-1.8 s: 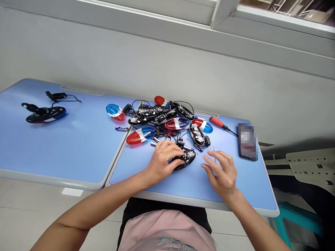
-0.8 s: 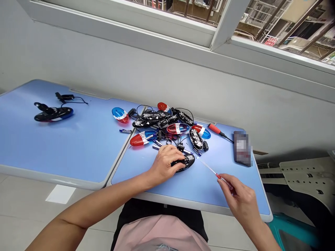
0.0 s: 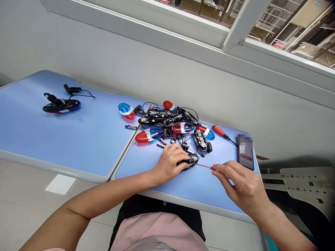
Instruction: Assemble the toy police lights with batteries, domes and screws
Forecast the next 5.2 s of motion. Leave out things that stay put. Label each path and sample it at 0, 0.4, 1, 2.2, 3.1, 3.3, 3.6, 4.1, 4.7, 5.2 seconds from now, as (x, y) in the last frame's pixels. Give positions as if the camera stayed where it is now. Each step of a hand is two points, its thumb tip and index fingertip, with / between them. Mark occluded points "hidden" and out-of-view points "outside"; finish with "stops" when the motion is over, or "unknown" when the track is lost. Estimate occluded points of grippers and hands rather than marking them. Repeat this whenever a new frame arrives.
small clear and red screwdriver: (209, 167) (206, 163) (198, 153) (200, 157) (203, 161) (203, 160) (198, 163) (196, 161) (197, 160) (194, 156)
right hand: (217, 171)/(212, 168) (210, 164)/(209, 164) (204, 149)/(206, 153) (206, 155)/(209, 158) (213, 161)/(215, 164) (212, 157)/(214, 162) (208, 160)/(210, 166) (210, 160)/(209, 165) (213, 158)/(209, 163) (213, 159)/(213, 163)

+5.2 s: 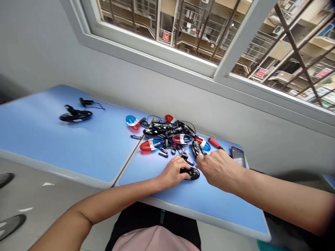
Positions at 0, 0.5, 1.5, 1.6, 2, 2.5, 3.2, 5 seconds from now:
black oval toy police light with dome: (189, 174) (196, 173) (193, 176) (193, 176) (194, 176) (193, 175) (196, 178) (188, 136)
small clear and red screwdriver: (196, 165) hidden hidden hidden (200, 168) (204, 147) (232, 150) hidden
left hand: (194, 177)/(195, 172) (196, 178)/(196, 170) (192, 177)/(195, 176) (193, 177)/(194, 175) (193, 178)/(195, 172) (191, 171)/(196, 169) (191, 183)/(200, 174) (179, 146)/(183, 124)
right hand: (212, 168)/(212, 172) (205, 159)/(196, 161) (206, 172)/(205, 171) (206, 171)/(206, 170) (211, 168)/(207, 169) (208, 151)/(213, 153) (239, 154)/(234, 159) unknown

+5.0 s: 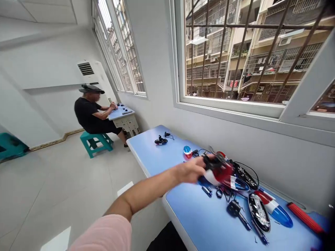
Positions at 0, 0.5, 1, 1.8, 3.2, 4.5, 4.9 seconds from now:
black oval toy police light with dome: (217, 169) (169, 145) (167, 148) stops
small clear and red screwdriver: hidden outside (307, 245) outside (277, 246) stops
black toy light base with wired button: (259, 211) (259, 211) (259, 211) (259, 211) (256, 215) (300, 214) (306, 202)
red, white and blue dome: (195, 178) (195, 178) (195, 178) (195, 178) (194, 183) (201, 182) (194, 184)
left hand: (206, 176)/(218, 159) (171, 150)/(169, 140) (169, 150)/(165, 146) (195, 183)/(199, 167) (197, 188)/(199, 176) (207, 201)/(212, 190) (225, 208)/(238, 199)

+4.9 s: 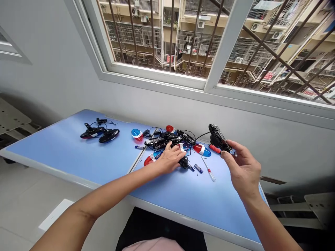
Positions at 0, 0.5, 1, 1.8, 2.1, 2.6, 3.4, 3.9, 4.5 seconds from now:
black toy light base with wired button: (220, 139) (236, 132) (274, 175) (180, 184) (182, 187) (180, 185) (181, 183) (182, 182) (180, 186)
blue AA battery: (198, 168) (198, 168) (198, 168) (198, 168) (198, 168) (203, 164) (196, 178) (189, 177) (185, 182)
left hand: (179, 164)/(186, 154) (172, 158)/(176, 161) (202, 198)/(208, 180) (178, 179)/(184, 177) (177, 184)/(184, 176) (172, 188)/(180, 179) (177, 177)/(180, 172) (180, 174)/(183, 168) (180, 174)/(186, 172)
right hand: (222, 151)/(227, 141) (238, 145)/(242, 136) (260, 194)/(279, 178) (211, 198)/(209, 188) (207, 173)/(204, 170) (203, 166)/(202, 164) (198, 179)/(193, 177) (188, 179)/(186, 175) (186, 177)/(185, 178)

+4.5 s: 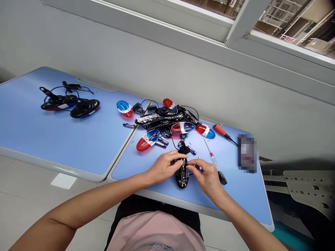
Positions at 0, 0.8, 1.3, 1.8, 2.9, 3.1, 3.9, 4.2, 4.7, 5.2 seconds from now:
black toy light base with wired button: (182, 173) (179, 171) (178, 169) (176, 165) (177, 169) (176, 167) (177, 167) (175, 167) (177, 166) (178, 167)
blue AA battery: (187, 168) (183, 164) (181, 164) hidden hidden hidden hidden hidden hidden hidden
blue AA battery: (192, 151) (192, 151) (192, 151) (192, 151) (193, 150) (203, 146) (185, 170) (182, 168) (187, 176) (184, 171)
left hand: (182, 160)/(189, 158) (179, 157)/(186, 153) (177, 157)/(184, 153) (173, 153)/(180, 148) (170, 179)/(177, 164) (170, 177)/(177, 162) (174, 177)/(178, 163) (173, 176)/(176, 163) (172, 174)/(176, 162) (174, 176)/(178, 164)
right hand: (189, 164)/(187, 164) (185, 167)/(182, 163) (183, 167)/(178, 163) (180, 167)/(173, 168) (196, 152)/(196, 152) (206, 151)/(205, 149) (191, 172)/(185, 170) (186, 171)/(182, 169) (191, 176)/(187, 172) (189, 172)/(183, 168)

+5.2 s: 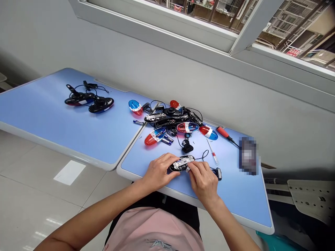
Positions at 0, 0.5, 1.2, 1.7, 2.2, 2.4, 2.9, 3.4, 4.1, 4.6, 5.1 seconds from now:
blue AA battery: (187, 167) (182, 164) (183, 164) (183, 160) (184, 162) (184, 163) hidden hidden (179, 159) (182, 161) (181, 162)
left hand: (178, 171)/(182, 160) (178, 171)/(181, 160) (178, 169)/(185, 161) (176, 168)/(177, 158) (177, 169)/(177, 153) (176, 168)/(178, 154) (175, 168)/(179, 155) (175, 168)/(180, 154) (179, 164)/(178, 154) (179, 164)/(176, 156) (182, 165)/(177, 158)
right hand: (192, 168)/(187, 164) (188, 168)/(183, 164) (186, 165)/(185, 170) (185, 164)/(183, 162) (191, 168)/(189, 165) (194, 165)/(190, 160) (190, 164)/(185, 163) (192, 164)/(184, 161) (186, 165)/(178, 164) (190, 164)/(189, 156) (189, 165)/(187, 159)

